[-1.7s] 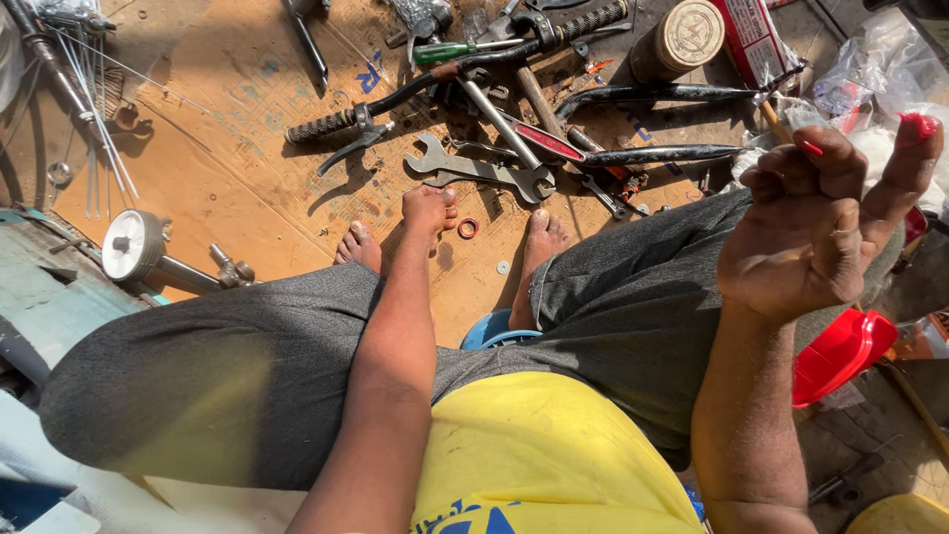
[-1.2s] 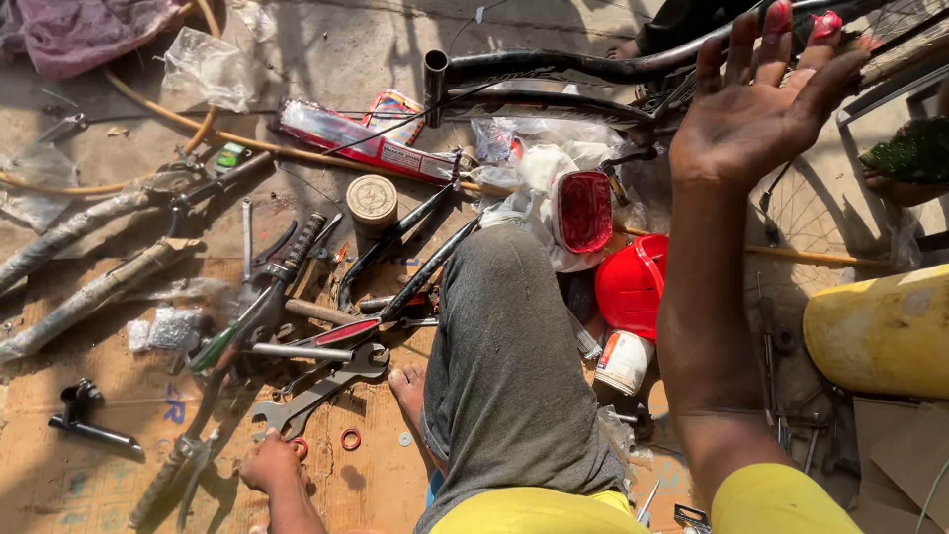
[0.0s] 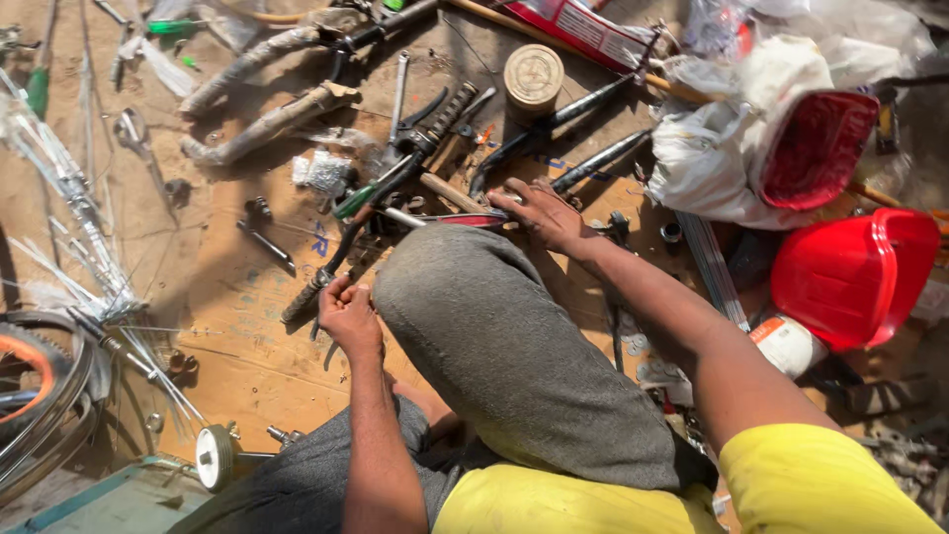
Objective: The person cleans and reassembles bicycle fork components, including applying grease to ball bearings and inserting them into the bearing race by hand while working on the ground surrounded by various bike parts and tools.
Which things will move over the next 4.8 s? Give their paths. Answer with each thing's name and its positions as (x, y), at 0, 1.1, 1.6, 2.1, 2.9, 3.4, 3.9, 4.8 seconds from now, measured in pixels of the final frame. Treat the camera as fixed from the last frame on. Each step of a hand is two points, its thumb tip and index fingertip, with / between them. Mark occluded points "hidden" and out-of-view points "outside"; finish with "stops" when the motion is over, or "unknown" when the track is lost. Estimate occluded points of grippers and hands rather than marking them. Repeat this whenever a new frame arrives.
old black bicycle fork: (571, 148) (306, 221) (177, 310) (40, 421) (117, 388) stops
new glossy black Mukta fork: (319, 67) (319, 67) (319, 67) (319, 67) (336, 82) (334, 122) (306, 212) (149, 270)
printed cardboard sleeve: (267, 128) (267, 128) (267, 128) (267, 128) (284, 138) (242, 178) (328, 313) (298, 326)
clear plastic wrap strip: hidden hidden hidden hidden (323, 147) (338, 169) (300, 268) (202, 403)
left hand: (359, 285)/(346, 276) (260, 326)/(194, 277) (185, 323)/(164, 333) (53, 434)/(20, 451) (235, 182)/(228, 163) (297, 111)/(287, 117) (236, 269)/(248, 270) outside/(31, 447)
right hand: (532, 224)/(493, 196) (303, 246)/(142, 174) (211, 177)/(120, 56) (320, 28)/outside (595, 16)/outside outside (354, 60)/outside (250, 366)/(130, 355)

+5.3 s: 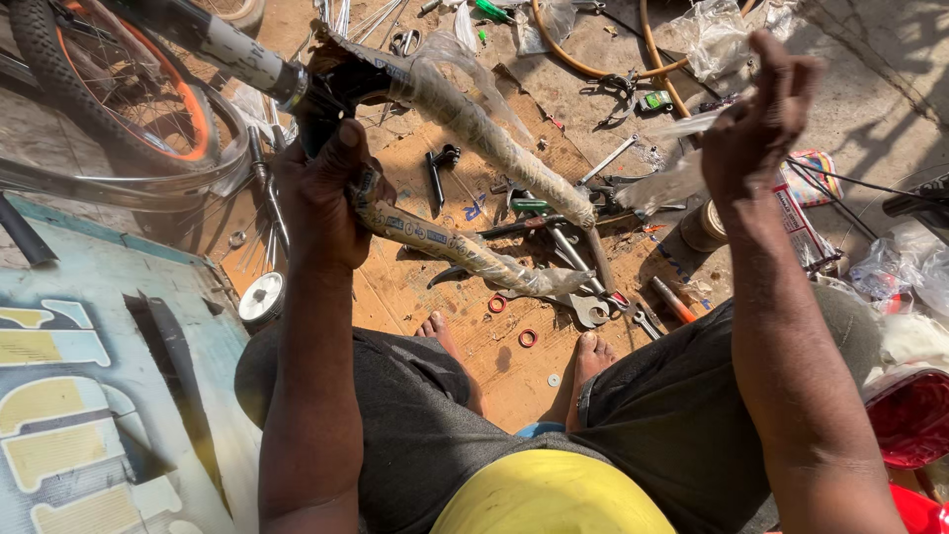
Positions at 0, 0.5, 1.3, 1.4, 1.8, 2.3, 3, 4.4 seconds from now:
new glossy black Mukta fork: hidden hidden (314, 143) (345, 141) (307, 173) (174, 238) (335, 206) (229, 170)
printed cardboard sleeve: (452, 248) (452, 264) (396, 244) (411, 222) (419, 199) (449, 256) (540, 123) hidden
clear plastic wrap strip: (664, 181) (713, 179) (806, 175) (781, 161) stops
crumpled plastic wrapper piece: hidden hidden hidden hidden hidden hidden (525, 215) (549, 173)
left hand: (344, 135)/(352, 138) (396, 178)/(389, 172) (277, 144)/(318, 140) (290, 131)/(341, 119) (247, 100)/(294, 108) (238, 109)/(308, 122) (297, 94)/(324, 127) (132, 109)/(190, 116)
right hand: (752, 101)/(748, 40) (546, 162)/(604, 56) (691, 118)/(737, 53) (569, 159)/(615, 74) (453, 260)/(463, 170) (506, 299)/(483, 215) (557, 190)/(586, 134) (560, 183)/(603, 99)

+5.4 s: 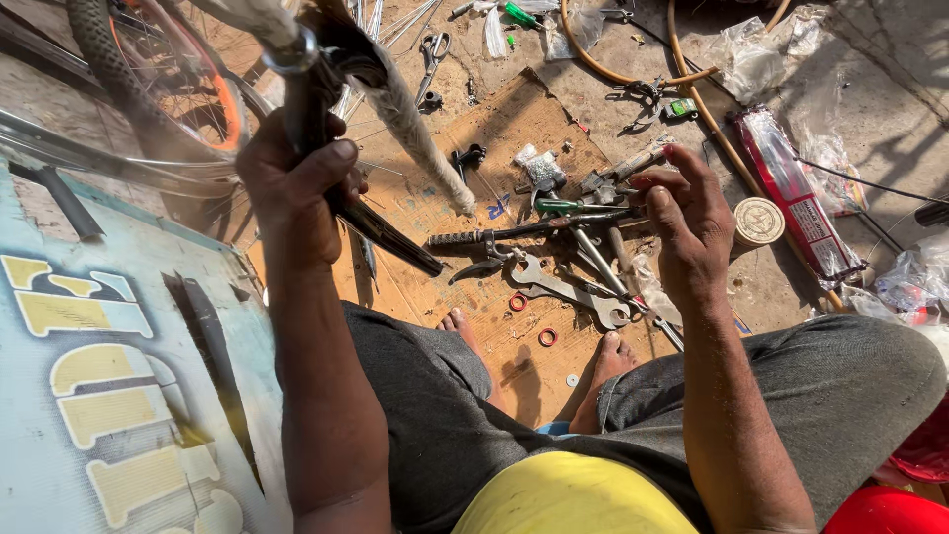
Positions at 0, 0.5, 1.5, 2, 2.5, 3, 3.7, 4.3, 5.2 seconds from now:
new glossy black Mukta fork: (326, 119) (478, 179) (501, 203) (514, 219) (516, 215) (513, 214) (516, 214) (514, 215) (499, 230)
left hand: (345, 148)/(336, 129) (486, 212)/(477, 188) (520, 221)/(507, 223) (532, 243)/(525, 242) (536, 239)/(523, 240) (534, 240)/(519, 241) (531, 239)/(522, 241) (532, 241)/(522, 240) (534, 262)/(515, 250)
right hand: (657, 191)/(671, 147) (536, 194)/(629, 59) (700, 150)/(624, 100) (552, 243)/(584, 173) (541, 239)/(574, 171) (633, 198)/(567, 165) (592, 208)/(550, 188) (549, 237)/(560, 191) (557, 259)/(539, 202)

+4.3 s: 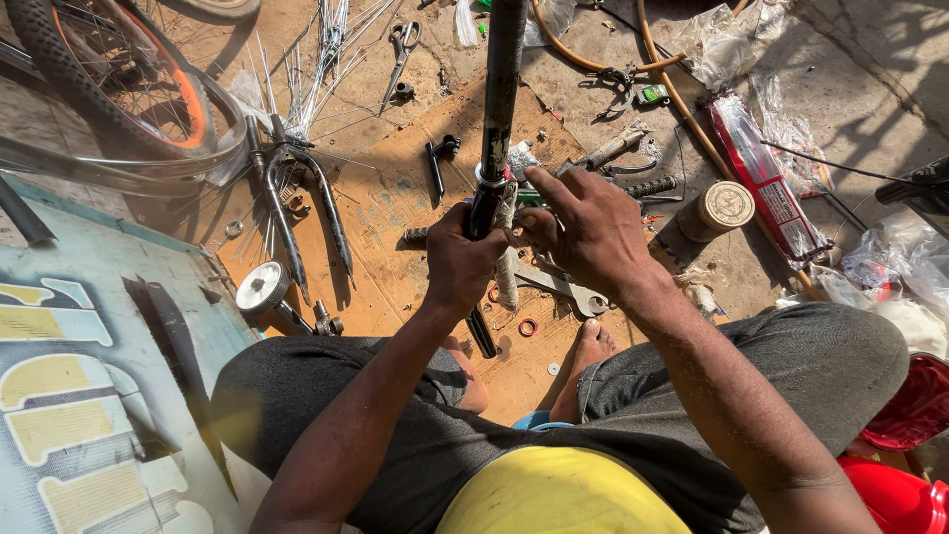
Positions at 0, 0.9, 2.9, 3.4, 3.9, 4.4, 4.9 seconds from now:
new glossy black Mukta fork: (486, 205) (477, 220) hidden hidden (477, 246) (457, 223) (457, 231)
left hand: (507, 230)/(496, 229) (514, 250)/(494, 239) unknown
right hand: (522, 225)/(530, 177) (536, 246)/(512, 190) (862, 510)/(871, 498) (857, 498)/(867, 480) unknown

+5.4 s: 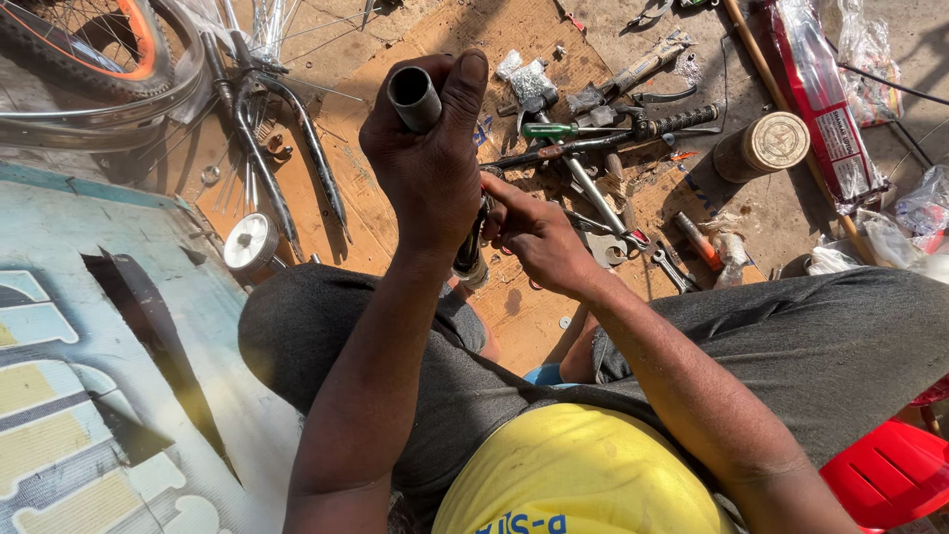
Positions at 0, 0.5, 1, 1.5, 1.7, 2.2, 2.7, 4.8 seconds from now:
new glossy black Mukta fork: (474, 230) (476, 217) (513, 213) (461, 151) (484, 166) (480, 176) (471, 185) (523, 174)
left hand: (471, 71)/(466, 82) (478, 75)/(468, 87) (513, 75)/(504, 91) (499, 63)/(492, 63) (530, 83)/(524, 74) (534, 90)/(536, 87) (529, 94)/(529, 87) (470, 65)/(460, 89)
right hand: (504, 241)/(469, 170) (538, 212)/(498, 183) (533, 193)/(491, 168) (529, 226)/(500, 167) (535, 215)/(509, 183) (513, 219)/(475, 174) (523, 229)/(497, 164) outside

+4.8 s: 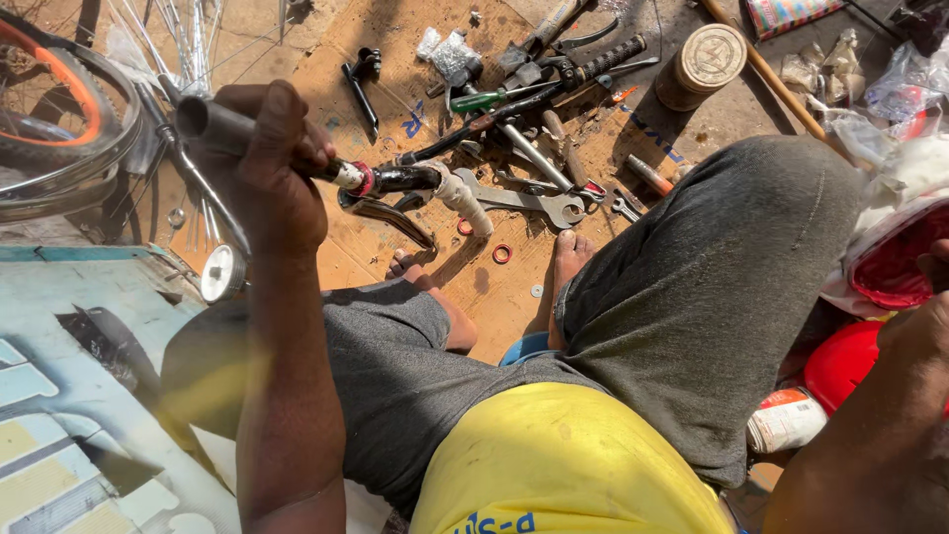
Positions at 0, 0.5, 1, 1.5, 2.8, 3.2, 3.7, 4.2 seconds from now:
new glossy black Mukta fork: (378, 182) (335, 29) (416, 110) (310, 17) (356, 233) (356, 232) (364, 224) (363, 223)
short orange metal pipe: (649, 175) (649, 175) (649, 175) (642, 188) (391, 152) (385, 140) (379, 139) (366, 146)
left hand: (274, 94)/(282, 117) (384, 52)/(373, 61) (480, 181)/(486, 164) (348, 32)/(328, 50) (249, 92)/(296, 101) (263, 92)/(310, 90) (251, 93)/(316, 77) (244, 103)/(308, 84)
right hand: outside (898, 275)/outside (697, 257)/(729, 247) (652, 198)/(658, 175) (374, 190)/(394, 82) (365, 179)/(392, 63) (367, 179)/(390, 64) (358, 184)/(377, 74)

